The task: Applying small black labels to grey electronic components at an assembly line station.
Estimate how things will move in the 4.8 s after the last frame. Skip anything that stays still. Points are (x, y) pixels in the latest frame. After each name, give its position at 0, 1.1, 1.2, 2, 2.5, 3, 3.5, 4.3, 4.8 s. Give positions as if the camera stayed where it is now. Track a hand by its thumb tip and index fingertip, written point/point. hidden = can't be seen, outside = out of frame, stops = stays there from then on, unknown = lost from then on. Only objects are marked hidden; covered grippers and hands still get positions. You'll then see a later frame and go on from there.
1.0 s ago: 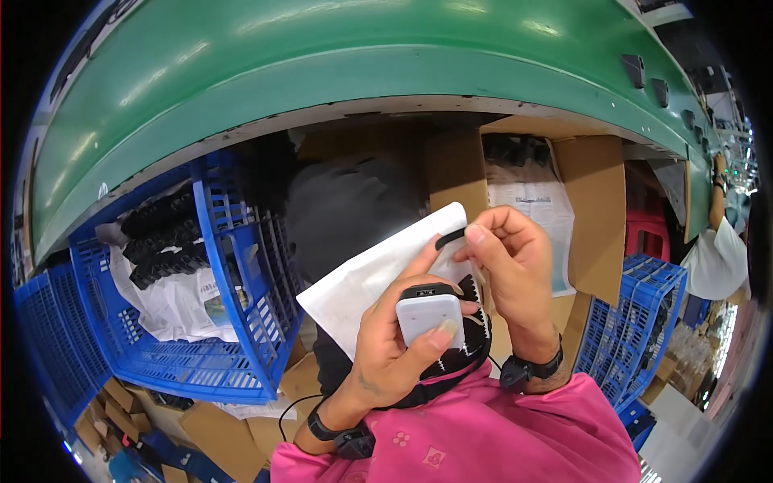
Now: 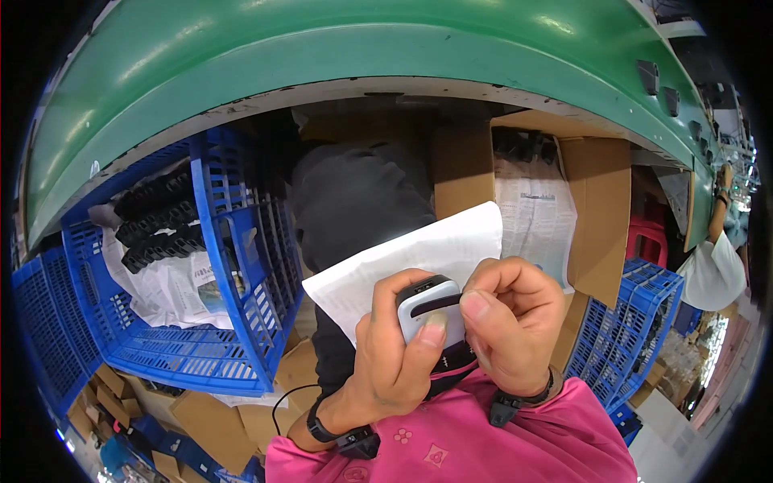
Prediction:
grey and black computer mouse: (431, 313) (430, 309) (430, 309) (427, 311) (426, 307) (425, 310) (450, 325) (223, 261) (224, 255)
small black label strip: (435, 304) (427, 302) (428, 302) (423, 299) (422, 295) (420, 293) hidden hidden hidden
white sheet of black labels: (405, 280) (405, 280) (405, 280) (405, 280) (405, 280) (405, 280) (405, 280) (436, 294) (439, 288)
left hand: (439, 322)/(423, 272) (432, 319)/(422, 271) (431, 318)/(423, 271) (426, 319)/(419, 270) (424, 314)/(417, 268) (413, 314)/(416, 271) (476, 352)/(420, 270) (231, 266)/(222, 273) (234, 262)/(210, 252)
right hand: (473, 305)/(471, 292) (466, 298)/(470, 290) (465, 298)/(469, 290) (455, 296)/(462, 292) (450, 289)/(463, 288) (457, 275)/(439, 269) (484, 273)/(455, 269) (532, 242)/(516, 247) (518, 245)/(500, 251)

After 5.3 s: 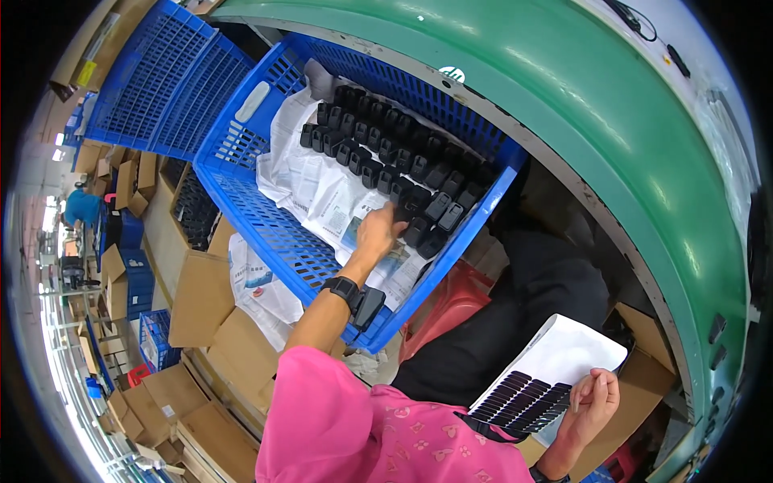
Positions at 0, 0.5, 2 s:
white sheet of black labels: (546, 377) (550, 375) (520, 361)
left hand: (406, 224)/(396, 211) (421, 225)/(398, 210) (675, 349)/(685, 330)
right hand: (607, 374)/(596, 374) (608, 370)/(597, 370) (551, 387)/(562, 386)

